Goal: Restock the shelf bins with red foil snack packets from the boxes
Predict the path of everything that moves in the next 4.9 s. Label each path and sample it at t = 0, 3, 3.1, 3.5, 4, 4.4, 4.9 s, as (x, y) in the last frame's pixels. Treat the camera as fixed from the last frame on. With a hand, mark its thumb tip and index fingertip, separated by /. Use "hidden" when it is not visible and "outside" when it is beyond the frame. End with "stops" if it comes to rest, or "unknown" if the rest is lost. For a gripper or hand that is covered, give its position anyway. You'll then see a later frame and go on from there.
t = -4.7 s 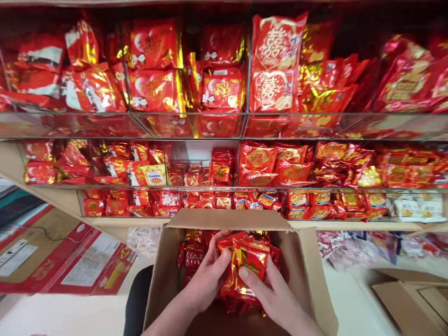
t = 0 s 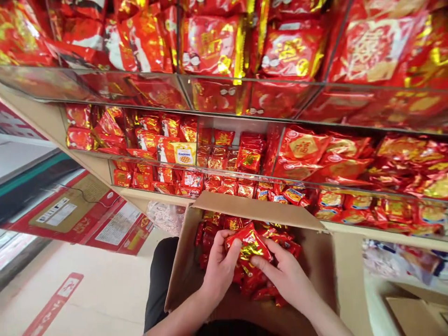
red and gold foil snack packet: (249, 245) (220, 141) (220, 141) (220, 141) (220, 141) hidden hidden
red and gold foil snack packet: hidden hidden (218, 239) (248, 236) (251, 241) (222, 146) (215, 143)
right hand: (253, 257)/(250, 242) (212, 203)/(212, 200) unknown

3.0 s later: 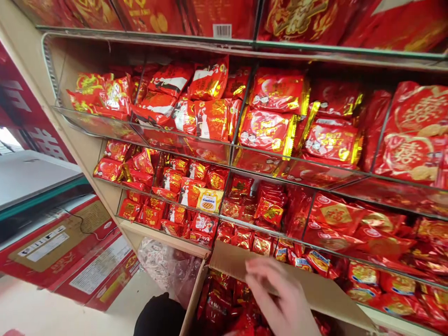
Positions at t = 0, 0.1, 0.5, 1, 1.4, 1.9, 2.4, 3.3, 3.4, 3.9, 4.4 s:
red and gold foil snack packet: hidden (247, 326) (293, 334) outside (254, 198) (238, 187) (242, 185) stops
red and gold foil snack packet: hidden hidden hidden hidden hidden hidden (271, 213) (275, 303) (275, 323) outside (296, 330)

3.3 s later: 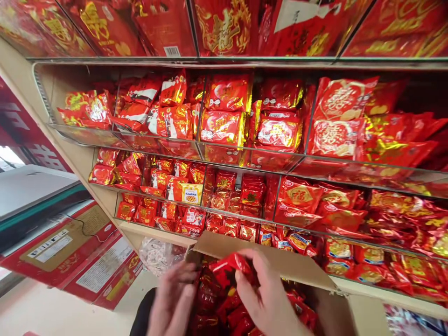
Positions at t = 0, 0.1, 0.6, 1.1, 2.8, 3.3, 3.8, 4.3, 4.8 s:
red and gold foil snack packet: (233, 269) (236, 286) (262, 299) (261, 294) (224, 185) (221, 183) (225, 182) stops
red foil snack packet with dark emblem: hidden hidden hidden hidden hidden hidden (250, 196) (236, 193) (251, 293)
left hand: (186, 285)/(182, 267) (220, 278)/(218, 269) (244, 261)/(249, 275) (248, 280)/(246, 294) (159, 305)/(156, 300) (169, 301)/(168, 299) (170, 302)/(171, 301) (158, 296)/(153, 291) (238, 278)/(238, 281)
right hand: (242, 269)/(236, 255) (247, 285)/(242, 271) (283, 279)/(270, 283) (283, 280)/(267, 277) (227, 188)/(227, 181) (225, 184)/(226, 180) (247, 195)/(246, 188) (244, 198)/(241, 192) (259, 288)/(252, 280)

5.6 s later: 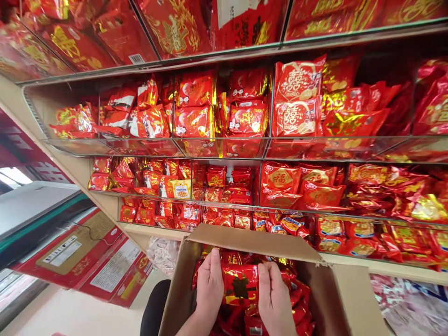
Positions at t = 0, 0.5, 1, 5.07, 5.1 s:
red foil snack packet with dark emblem: (240, 285) (229, 300) (216, 188) hidden hidden
left hand: (217, 250)/(222, 265) (215, 266)/(210, 287) (160, 283)/(162, 289) (149, 270)/(148, 257) (149, 270)/(148, 257)
right hand: (263, 268)/(259, 278) (235, 301)/(235, 286) (219, 185)/(221, 181) (221, 196)/(220, 194) (220, 197)/(219, 194)

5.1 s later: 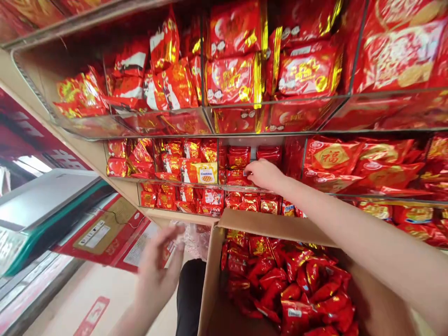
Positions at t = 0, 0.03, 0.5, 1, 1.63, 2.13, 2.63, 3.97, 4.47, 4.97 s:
red and gold foil snack packet: hidden hidden hidden hidden hidden (265, 155) (261, 214) (246, 163) (234, 164) (240, 155)
left hand: (180, 253)/(176, 241) (180, 253)/(176, 241) (203, 273)/(207, 263) (203, 270)/(207, 263) (205, 267)/(208, 261) unknown
right hand: (248, 177)/(246, 175) (246, 179)/(245, 175) (242, 168)/(241, 165) (236, 164)/(242, 162) (244, 151)/(249, 152) (256, 171)/(258, 169) (269, 198)/(258, 204) (252, 166)/(252, 158) (238, 168)/(244, 159) unknown

